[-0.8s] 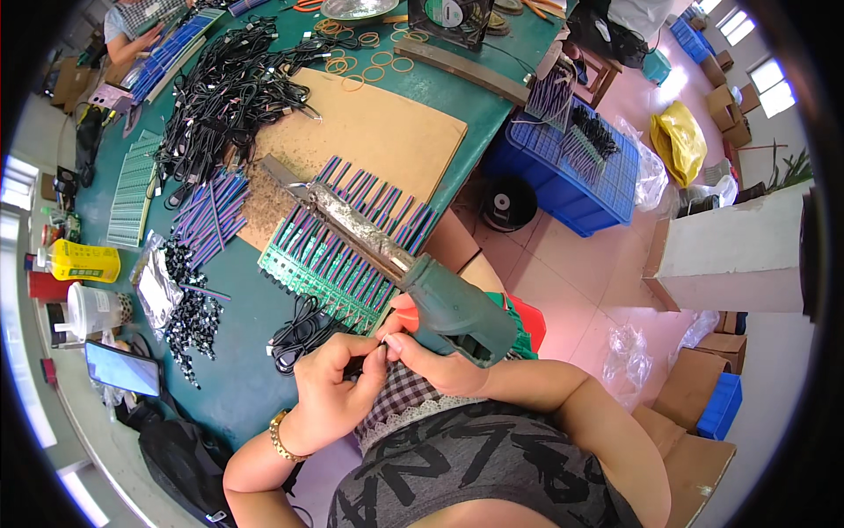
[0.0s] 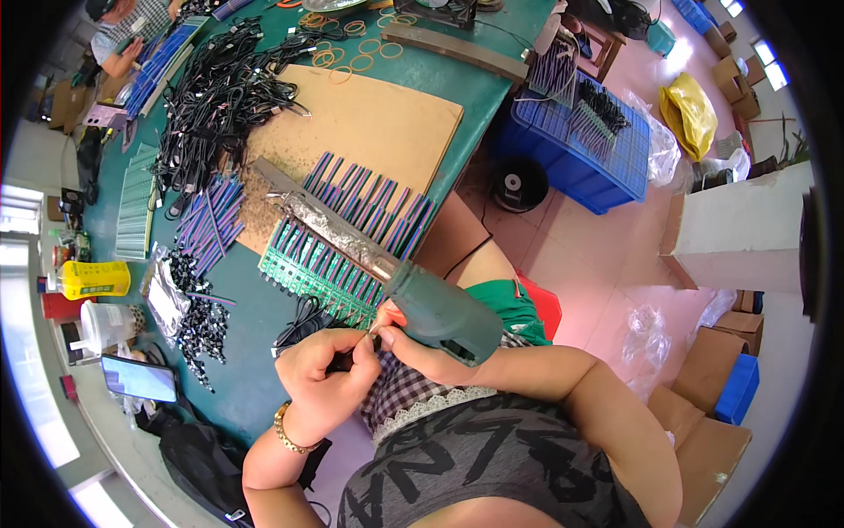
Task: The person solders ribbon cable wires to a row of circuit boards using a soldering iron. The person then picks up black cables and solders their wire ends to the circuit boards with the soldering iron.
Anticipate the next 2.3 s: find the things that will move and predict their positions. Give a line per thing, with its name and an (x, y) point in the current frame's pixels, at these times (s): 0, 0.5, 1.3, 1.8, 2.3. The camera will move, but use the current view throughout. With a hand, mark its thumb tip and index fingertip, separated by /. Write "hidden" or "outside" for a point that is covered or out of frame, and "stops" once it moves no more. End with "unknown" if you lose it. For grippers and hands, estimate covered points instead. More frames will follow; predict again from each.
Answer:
soldering iron with green handle: (404, 281) (422, 293) (443, 302) (454, 324) (452, 320)
black cable: (346, 359) (331, 341) (326, 351) (328, 353) (334, 353)
left hand: (367, 338)/(360, 338) (311, 305)/(308, 305) (321, 305)/(318, 309) stops
right hand: (389, 331)/(387, 315) (424, 357)/(421, 344) (450, 352)/(440, 338) (462, 363)/(456, 353) (464, 369)/(456, 358)

